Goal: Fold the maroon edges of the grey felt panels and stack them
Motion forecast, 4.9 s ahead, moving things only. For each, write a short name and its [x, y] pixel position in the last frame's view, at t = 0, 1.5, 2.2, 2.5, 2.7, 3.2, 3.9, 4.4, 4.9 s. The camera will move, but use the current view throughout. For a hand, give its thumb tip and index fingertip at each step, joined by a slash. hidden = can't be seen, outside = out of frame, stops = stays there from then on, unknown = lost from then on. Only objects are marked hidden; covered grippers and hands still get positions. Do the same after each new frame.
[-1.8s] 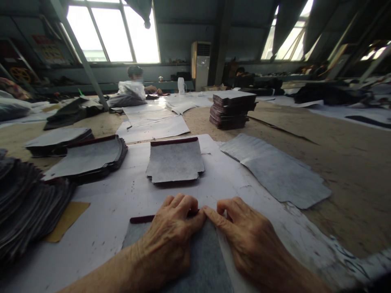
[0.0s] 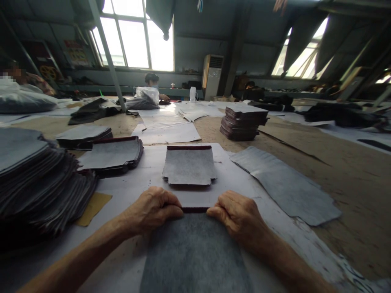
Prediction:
grey felt panel with maroon edge: [195, 256] [196, 253] [187, 190] [190, 165] stops
left hand: [182, 211]/[179, 220] [171, 215]/[185, 217] [153, 157]/[162, 165] [162, 167]/[161, 165] [164, 171]/[163, 166] [173, 178]/[173, 165] [192, 195]/[194, 177] [191, 197]/[194, 177] [188, 196]/[195, 174]
right hand: [212, 205]/[222, 216] [214, 203]/[229, 216] [211, 183]/[212, 188] [206, 162]/[208, 165] [208, 163]/[209, 166] [210, 161]/[213, 169] [213, 164]/[212, 164] [269, 207]/[268, 202] [303, 204]/[298, 207]

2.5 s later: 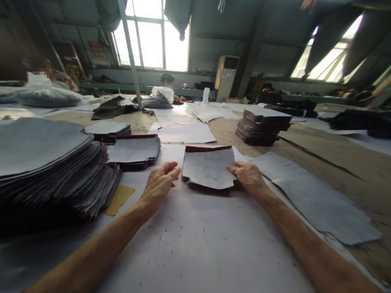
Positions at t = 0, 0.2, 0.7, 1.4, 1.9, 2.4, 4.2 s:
left hand: [183, 167]/[180, 164] [185, 171]/[182, 166] [194, 179]/[193, 165] [211, 197]/[212, 179] [211, 199]/[213, 179] [210, 198]/[220, 177] [315, 211]/[297, 216]
right hand: [225, 165]/[226, 168] [227, 167]/[227, 169] [228, 164]/[231, 172] [232, 168]/[230, 168] [295, 218]/[292, 213] [333, 219]/[325, 222] unknown

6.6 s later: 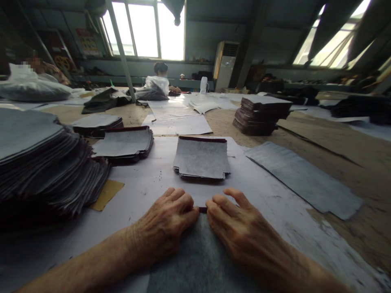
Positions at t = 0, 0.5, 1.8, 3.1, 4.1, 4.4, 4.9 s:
grey felt panel with maroon edge: [203, 259] [205, 259] [194, 255] [191, 246] [187, 241] [191, 243] [200, 255]
left hand: [187, 217]/[200, 218] [185, 216]/[201, 217] [169, 212]/[187, 208] [159, 209]/[172, 211] [147, 231]/[166, 223] [149, 228]/[167, 222] [152, 225]/[169, 222]
right hand: [217, 219]/[208, 220] [229, 219]/[213, 213] [214, 217]/[196, 212] [192, 217]/[176, 208] [196, 214]/[167, 206] [195, 216]/[167, 209] [232, 194]/[219, 190]

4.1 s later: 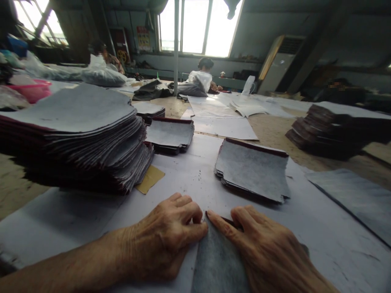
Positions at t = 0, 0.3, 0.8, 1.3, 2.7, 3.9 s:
grey felt panel with maroon edge: [238, 270] [241, 273] outside [253, 290] [269, 290] outside
left hand: [190, 236]/[209, 235] [193, 234]/[212, 235] [197, 232]/[214, 235] unknown
right hand: [246, 237]/[211, 215] [241, 237]/[208, 217] [318, 237]/[295, 223] outside/[306, 274] outside/[306, 258] outside/[297, 254]

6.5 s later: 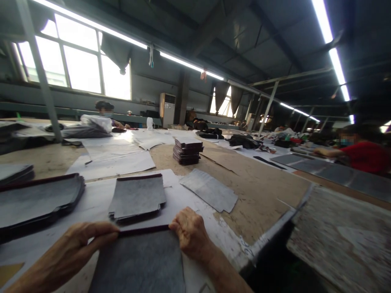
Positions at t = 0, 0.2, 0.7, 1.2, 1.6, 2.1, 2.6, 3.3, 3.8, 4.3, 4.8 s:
grey felt panel with maroon edge: [139, 265] [140, 268] [139, 281] [137, 215] [143, 190] [141, 193] stops
grey felt panel with maroon edge: [210, 190] [210, 190] [210, 190] [210, 190] [210, 190] [210, 190] [210, 190] [207, 185] [210, 187] [216, 192] [273, 182]
left hand: [118, 232]/[117, 231] [124, 239]/[126, 231] [117, 231]/[118, 240] [64, 189]/[89, 191] [81, 194]/[91, 195] [99, 197]/[106, 199] [115, 212]/[115, 204] [133, 228]/[139, 220] [202, 221]/[205, 213] [206, 206]/[201, 203] [205, 206]/[202, 200]
right hand: [173, 221]/[176, 231] [172, 222]/[175, 233] [174, 211]/[175, 226] [162, 197]/[163, 199] [158, 183]/[159, 184] [158, 184]/[161, 183] [190, 195]/[192, 193] [207, 195]/[209, 193] [207, 196]/[208, 195] [213, 187]/[214, 188] [263, 163]/[262, 166]

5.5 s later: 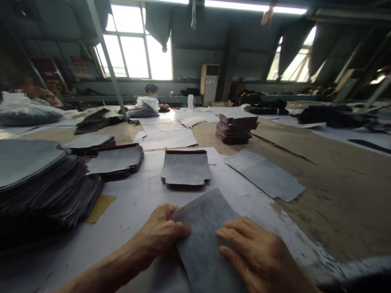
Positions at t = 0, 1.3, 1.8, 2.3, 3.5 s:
grey felt panel with maroon edge: [185, 167] [188, 166] [185, 167] [186, 159] [170, 145]
grey felt panel with maroon edge: [214, 243] [176, 235] stops
small stack of maroon-edged grey felt panels: [185, 169] [187, 168] [185, 169] [185, 159] [167, 147]
left hand: [193, 232]/[193, 234] [163, 173]/[162, 172] [165, 175]/[167, 174] [169, 166]/[152, 143] [149, 154]/[150, 149]
right hand: [225, 246]/[218, 250] [201, 160]/[205, 161] unknown

